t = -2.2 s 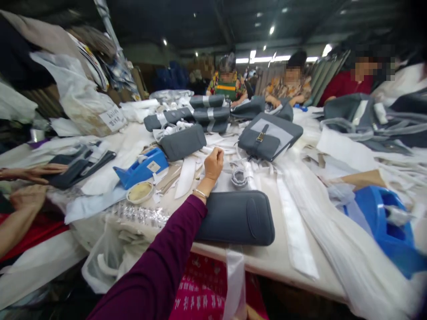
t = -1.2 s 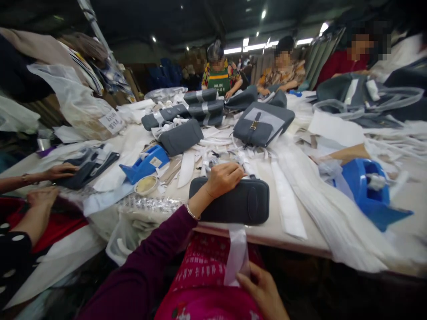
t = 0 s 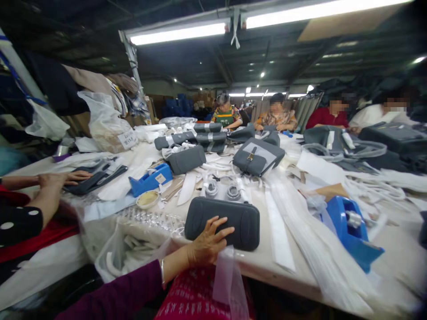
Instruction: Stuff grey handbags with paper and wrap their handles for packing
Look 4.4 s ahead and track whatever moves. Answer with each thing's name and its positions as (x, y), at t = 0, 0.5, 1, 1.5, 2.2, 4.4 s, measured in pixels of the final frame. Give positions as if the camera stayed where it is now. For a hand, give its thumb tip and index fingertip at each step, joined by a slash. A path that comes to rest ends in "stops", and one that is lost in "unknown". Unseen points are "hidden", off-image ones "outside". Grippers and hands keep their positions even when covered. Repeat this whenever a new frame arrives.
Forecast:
translucent tissue paper strip: (230, 272) (235, 264) (237, 263) (238, 262) (244, 279) outside
left hand: (221, 246)/(223, 247) (220, 242)/(225, 244) (226, 245)/(227, 240) (225, 242)/(226, 239) (220, 250)/(224, 248) outside

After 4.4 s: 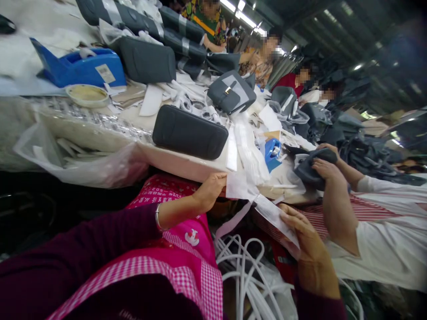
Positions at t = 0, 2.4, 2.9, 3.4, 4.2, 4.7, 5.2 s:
grey handbag with coiled wrapped straps: (191, 130) (191, 130) (191, 130) (191, 130) (194, 132) (197, 136) (195, 139)
translucent tissue paper strip: (252, 196) (223, 153) (248, 157) (226, 159) (237, 154) hidden hidden
left hand: (240, 176)/(243, 184) (207, 140)/(212, 141) (249, 132)/(245, 137) (221, 126)/(217, 135) (187, 118)/(192, 110) (179, 115)/(177, 93) (176, 114)/(170, 111)

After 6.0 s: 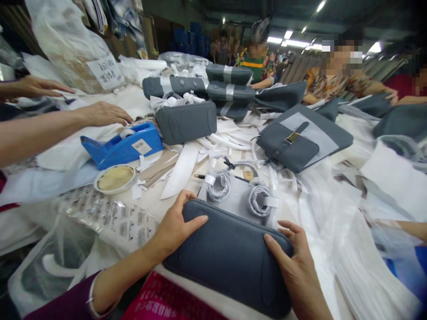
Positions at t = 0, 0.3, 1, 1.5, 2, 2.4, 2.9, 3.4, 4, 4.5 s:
grey handbag with coiled wrapped straps: (230, 244) (229, 241) (228, 215) (231, 236) (227, 242) (228, 241) (229, 242) (231, 243) (228, 237) (231, 231)
white foam stuffing rod: hidden hidden hidden (215, 140) (345, 228) (331, 261) (322, 249) hidden hidden hidden
left hand: (204, 216)/(196, 200) (204, 220)/(214, 203) (247, 246)/(235, 225) (247, 246)/(237, 224) (238, 256)/(250, 230) (241, 262)/(254, 238) (241, 267)/(254, 243) (243, 268)/(257, 239) (243, 228)/(240, 222) (251, 178)/(250, 179)
right hand: (269, 235)/(280, 223) (268, 236)/(275, 225) (255, 183)/(257, 183) (212, 140)/(213, 137) (413, 272)/(396, 255) (386, 295)/(360, 273) (344, 258)/(328, 250) (286, 256)/(284, 240) (255, 256)/(248, 234) (237, 250)/(234, 237)

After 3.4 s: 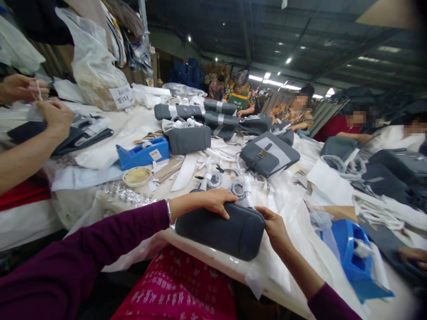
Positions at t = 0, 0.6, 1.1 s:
left hand: (228, 220)/(236, 208) (228, 205)/(227, 203) (234, 177)/(234, 179)
right hand: (252, 216)/(252, 211) (235, 215)/(231, 203) (224, 215)/(223, 208)

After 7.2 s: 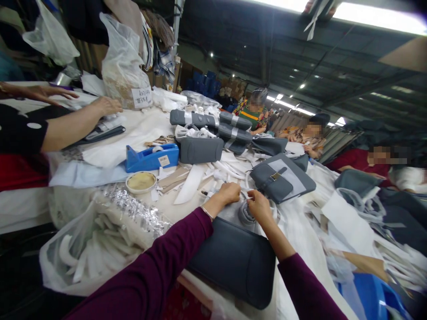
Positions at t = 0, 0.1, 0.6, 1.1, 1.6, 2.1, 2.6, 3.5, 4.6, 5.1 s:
translucent tissue paper strip: (223, 304) (229, 273) (245, 189) (237, 203) (236, 231) (234, 223) (219, 217) (226, 243) (223, 256) (225, 252)
left hand: (237, 196)/(239, 196) (237, 189)/(239, 190) (239, 184)/(243, 185) (236, 193)/(241, 197) (235, 199)/(242, 202) (235, 199)/(241, 202) (235, 199)/(241, 202) (239, 202)/(242, 204) (223, 261)/(236, 250) (220, 282)/(237, 250)
right hand: (250, 201)/(246, 194) (251, 200)/(248, 193) (238, 194)/(238, 190) (236, 206)/(228, 204) (226, 240)/(234, 231) (207, 240)/(228, 216) (215, 223)/(208, 211) (226, 267)/(212, 258) outside/(233, 317) outside

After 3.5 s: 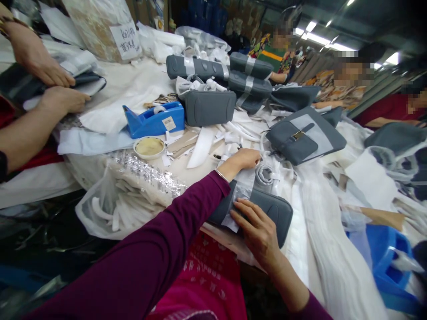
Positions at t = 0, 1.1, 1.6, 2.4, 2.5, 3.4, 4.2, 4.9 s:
translucent tissue paper strip: (239, 201) (236, 211) (238, 208) (241, 205) (240, 207) (241, 199) stops
left hand: (253, 163)/(256, 165) (240, 216)/(253, 207) (237, 232)/(253, 207) (232, 229)/(245, 222) (232, 231)/(245, 222) (224, 234)/(235, 228) (226, 236)/(235, 227) (220, 235)/(237, 228)
right hand: (243, 221)/(229, 214) (250, 271)/(249, 256) (231, 262)/(222, 258) (234, 262)/(220, 254) (234, 262)/(220, 254) (242, 216)/(238, 218) (244, 214)/(242, 219) (243, 214)/(244, 221)

